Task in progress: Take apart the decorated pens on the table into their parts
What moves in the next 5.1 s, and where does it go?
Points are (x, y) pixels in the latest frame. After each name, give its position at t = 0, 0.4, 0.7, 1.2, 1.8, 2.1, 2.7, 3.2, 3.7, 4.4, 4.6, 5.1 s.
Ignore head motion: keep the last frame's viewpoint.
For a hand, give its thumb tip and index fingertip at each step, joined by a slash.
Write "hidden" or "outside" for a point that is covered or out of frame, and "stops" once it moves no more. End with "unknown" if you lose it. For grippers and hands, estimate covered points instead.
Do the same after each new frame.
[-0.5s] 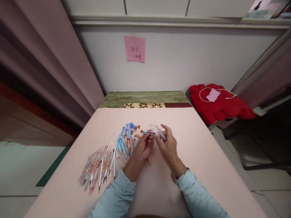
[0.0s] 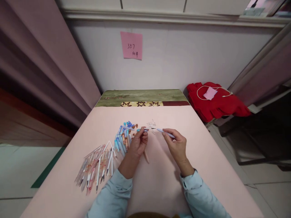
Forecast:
lavender pen barrel with refill: (167, 134) (170, 133) (165, 134) (162, 131) (163, 136) (162, 136) (161, 136) (161, 137) (161, 137) (157, 137) (159, 137) (157, 137)
turquoise pen section: (142, 130) (143, 130) (144, 130) (144, 129) (145, 129) (146, 129) (145, 128) (146, 128) (146, 129) (148, 128) (145, 128) (145, 127)
left hand: (143, 129)/(143, 130) (145, 129)/(144, 131) (147, 129)/(145, 131) (146, 131)/(146, 127) (145, 129)/(145, 129) (150, 129)/(148, 129) (150, 129)/(149, 129) (152, 129)/(150, 130) (152, 130)/(151, 131) (153, 130)/(152, 130) (150, 129)/(149, 129) (150, 128)/(150, 130)
right hand: (165, 133)/(164, 131) (165, 132)/(166, 132) (162, 134)/(163, 134) (161, 134)/(162, 133) (160, 136)/(159, 135) (160, 136)/(159, 135) (160, 136)/(161, 137) (160, 137)/(160, 137) (160, 136)/(160, 136) (161, 133)/(158, 140) (157, 138)/(159, 136) (158, 136)/(156, 142)

